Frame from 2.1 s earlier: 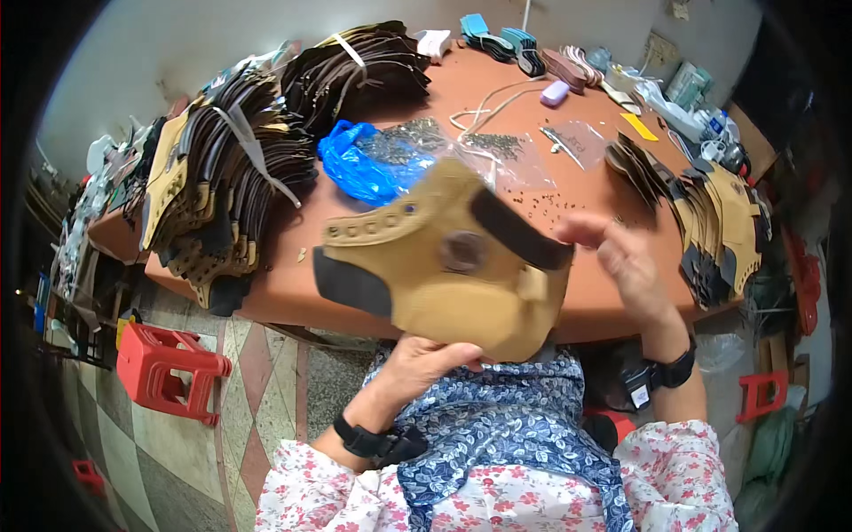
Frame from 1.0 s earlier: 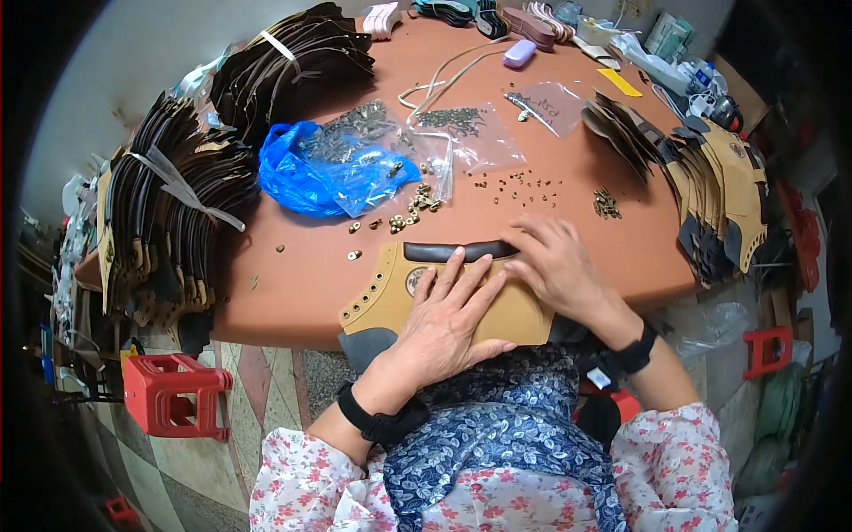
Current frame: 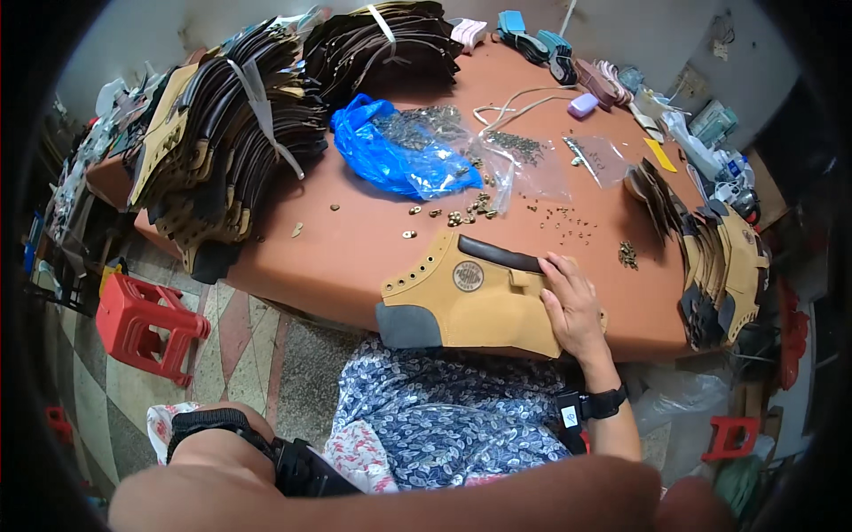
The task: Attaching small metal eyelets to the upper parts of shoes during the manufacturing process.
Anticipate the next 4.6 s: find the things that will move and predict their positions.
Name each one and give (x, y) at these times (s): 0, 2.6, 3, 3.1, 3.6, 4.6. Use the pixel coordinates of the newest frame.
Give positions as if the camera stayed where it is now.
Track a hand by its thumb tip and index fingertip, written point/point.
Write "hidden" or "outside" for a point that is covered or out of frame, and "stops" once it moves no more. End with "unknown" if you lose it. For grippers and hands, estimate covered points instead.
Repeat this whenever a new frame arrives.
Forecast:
right hand: (543, 294)/(543, 262) (525, 297)/(530, 264) (526, 298)/(529, 264) (527, 299)/(531, 265) (731, 395)/(748, 342) (772, 406)/(801, 375)

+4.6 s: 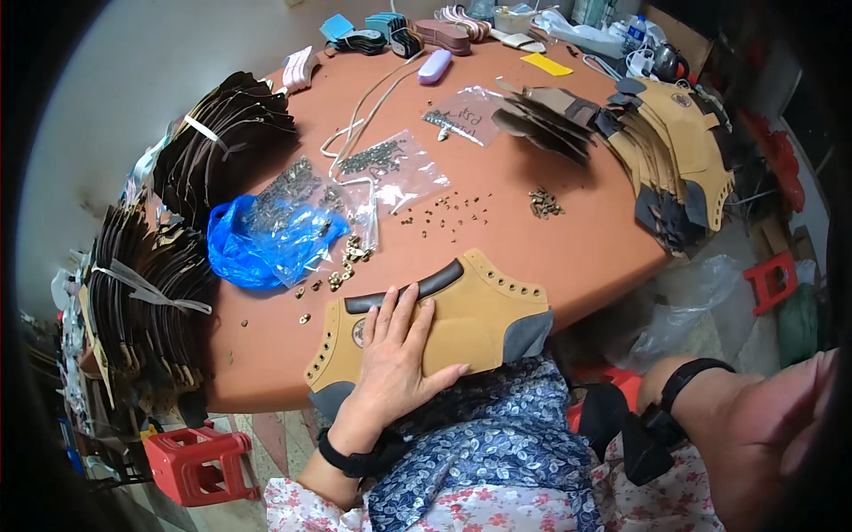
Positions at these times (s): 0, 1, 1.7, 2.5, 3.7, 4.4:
left hand: (461, 371)/(426, 306) (472, 354)/(442, 298) (485, 328)/(462, 273) (482, 321)/(464, 269) stops

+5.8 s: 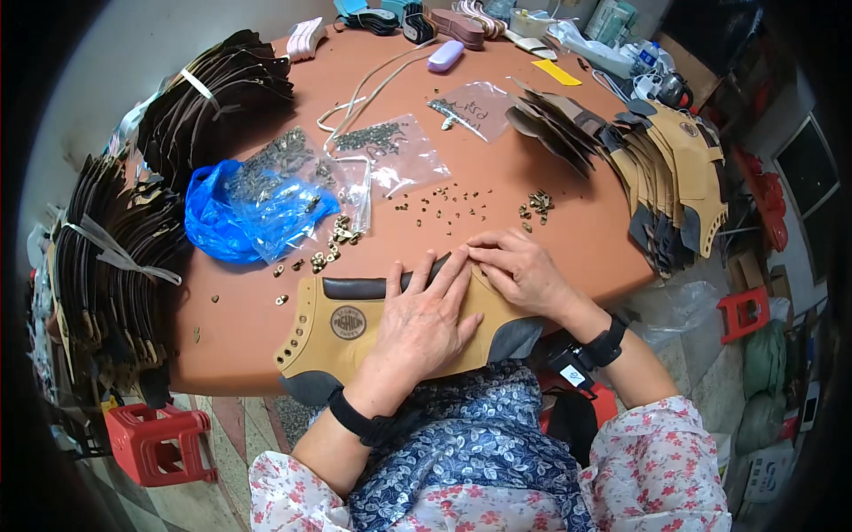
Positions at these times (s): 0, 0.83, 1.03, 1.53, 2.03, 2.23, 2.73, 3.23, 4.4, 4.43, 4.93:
tiny metal rivet: hidden hidden hidden hidden hidden (430, 203) (430, 201) (474, 251) (467, 251) stops
right hand: (488, 266)/(472, 251) (481, 266)/(471, 254) (477, 269)/(469, 258) (484, 261)/(474, 249) (450, 217)/(445, 210) (439, 208)/(438, 201) (437, 212)/(439, 207) (480, 251)/(481, 246) stops

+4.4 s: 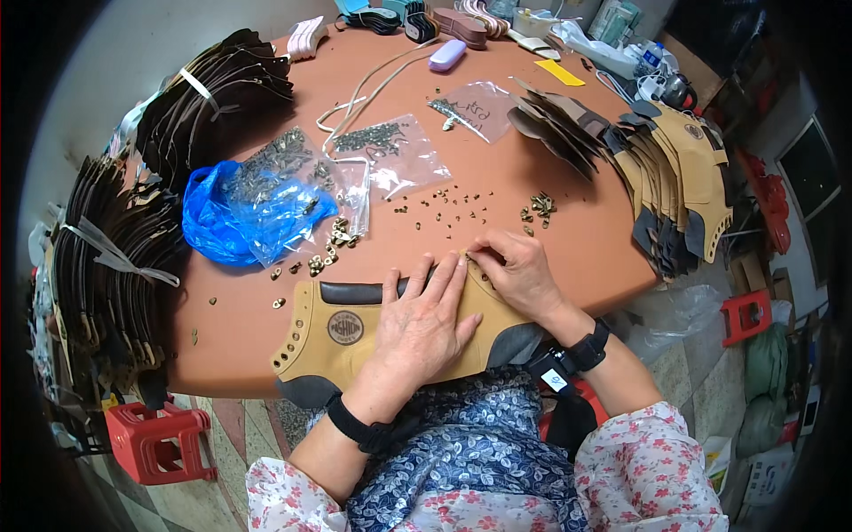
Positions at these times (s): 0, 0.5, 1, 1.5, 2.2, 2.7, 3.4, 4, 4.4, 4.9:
brass lace hook eyelet: (528, 230) (528, 230) (528, 230) (528, 230) (528, 230) (528, 230) (528, 230) (530, 251) (519, 261) (519, 258)
right hand: (475, 253)/(476, 249) (477, 254)/(475, 248) (483, 271)/(470, 253) (483, 274)/(470, 258) (490, 276)/(474, 255) (484, 282)/(470, 263) (548, 240)/(548, 229) (526, 250)/(533, 250) (530, 261)/(528, 249) (516, 258)/(527, 254)

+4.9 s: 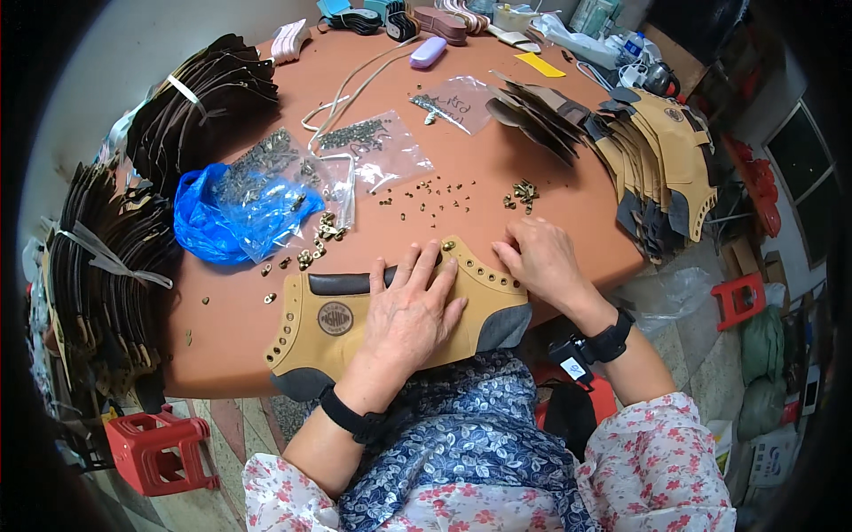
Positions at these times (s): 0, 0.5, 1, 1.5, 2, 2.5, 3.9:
brass lace hook eyelet: (503, 245) (504, 252) (503, 249) (495, 249) (454, 257) (454, 256) hidden
right hand: (501, 245)/(511, 241) (513, 254)/(507, 249) (510, 253)/(509, 248) (498, 253)/(504, 247) (462, 258)/(462, 251) (482, 264)/(469, 251) (457, 217)/(455, 209)

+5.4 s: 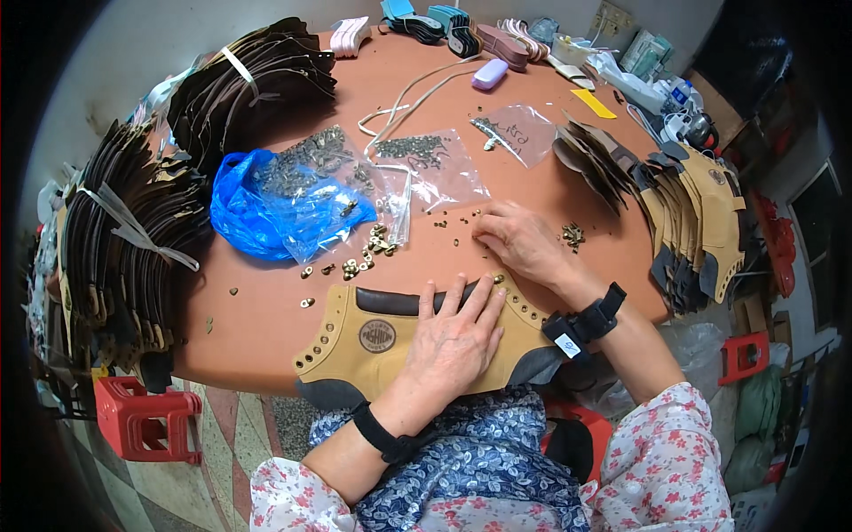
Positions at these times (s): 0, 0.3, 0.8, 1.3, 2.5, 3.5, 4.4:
tiny metal rivet: hidden hidden hidden hidden (485, 240) (515, 286) (505, 288)
right hand: (481, 235)/(481, 232) (485, 232)/(485, 231) (506, 232)/(501, 221) (598, 509)/(594, 522) (495, 240)/(490, 234) (519, 288)/(525, 284) (511, 290)/(513, 285)

